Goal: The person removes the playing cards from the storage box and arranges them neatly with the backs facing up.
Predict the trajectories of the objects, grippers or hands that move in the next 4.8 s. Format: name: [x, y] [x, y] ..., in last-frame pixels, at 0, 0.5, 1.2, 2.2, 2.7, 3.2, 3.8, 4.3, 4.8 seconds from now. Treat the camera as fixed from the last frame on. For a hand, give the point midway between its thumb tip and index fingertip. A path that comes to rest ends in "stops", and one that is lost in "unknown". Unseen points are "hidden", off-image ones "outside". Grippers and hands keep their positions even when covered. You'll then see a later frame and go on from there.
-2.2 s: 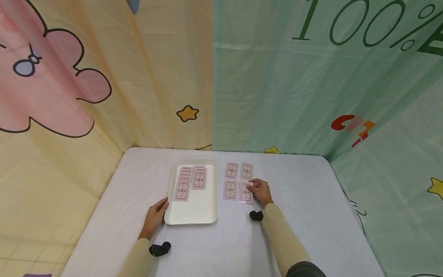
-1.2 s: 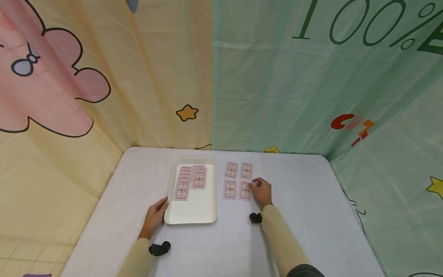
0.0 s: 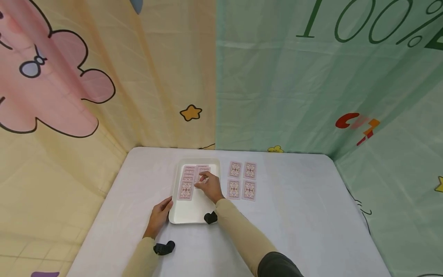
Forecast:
pink-backed playing card: [186, 190] [186, 190] [185, 190] [184, 196] [185, 194] [188, 191] [201, 190] [215, 191] [229, 194]
right hand: [195, 181] [186, 185] [183, 188] [182, 192] [182, 188] [188, 184] [198, 181] [213, 183] [229, 185]

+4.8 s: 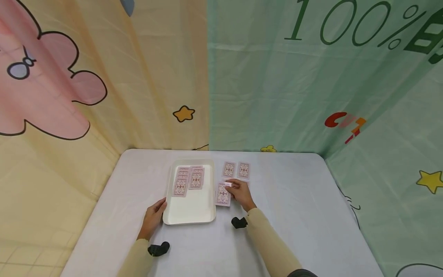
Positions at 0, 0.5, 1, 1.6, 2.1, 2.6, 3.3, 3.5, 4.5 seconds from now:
pink-backed playing card: [223, 194] [229, 203] [229, 210] [228, 211] [228, 206] stops
right hand: [223, 185] [230, 195] [229, 202] [229, 204] [229, 199] [214, 187] [190, 177] [187, 177] [181, 181]

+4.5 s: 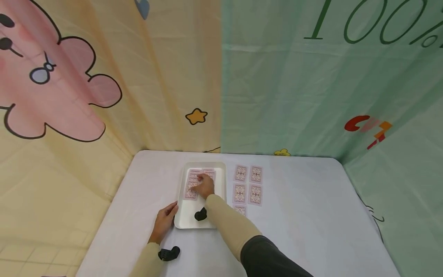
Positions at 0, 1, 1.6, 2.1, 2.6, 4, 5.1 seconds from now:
pink-backed playing card: [191, 190] [191, 191] [191, 191] [191, 192] [191, 195] [220, 195] [247, 205]
right hand: [192, 184] [191, 188] [190, 188] [190, 189] [191, 190] [218, 185] [247, 195]

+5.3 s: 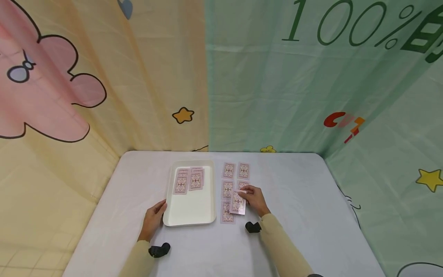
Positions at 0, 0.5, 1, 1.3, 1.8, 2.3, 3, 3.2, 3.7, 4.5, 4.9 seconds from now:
pink-backed playing card: [237, 202] [243, 211] [243, 213] [244, 213] stops
right hand: [238, 193] [243, 202] [243, 204] [244, 204] [240, 195] [215, 179] [190, 175] [187, 176] [180, 181] [179, 182] [178, 185]

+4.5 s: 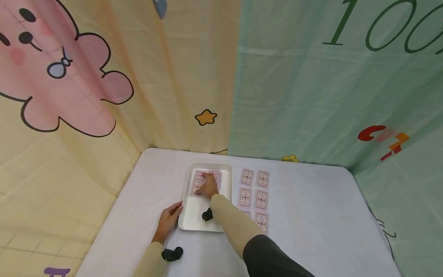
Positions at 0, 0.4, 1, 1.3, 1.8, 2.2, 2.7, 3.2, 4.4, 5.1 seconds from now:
pink-backed playing card: [197, 187] [197, 189] [196, 193] [196, 194] [205, 192] [215, 193] [229, 191] [241, 187] [278, 182] [279, 183]
right hand: [196, 184] [195, 187] [193, 187] [195, 186] [203, 182] [213, 182] [227, 180] [240, 176] [281, 173] [280, 176]

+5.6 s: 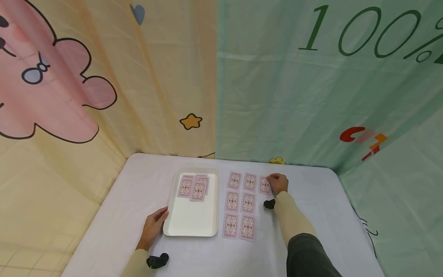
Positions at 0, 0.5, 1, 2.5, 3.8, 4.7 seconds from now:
right hand: [269, 177] [256, 175] [233, 177] [188, 182] [183, 187] [183, 179]

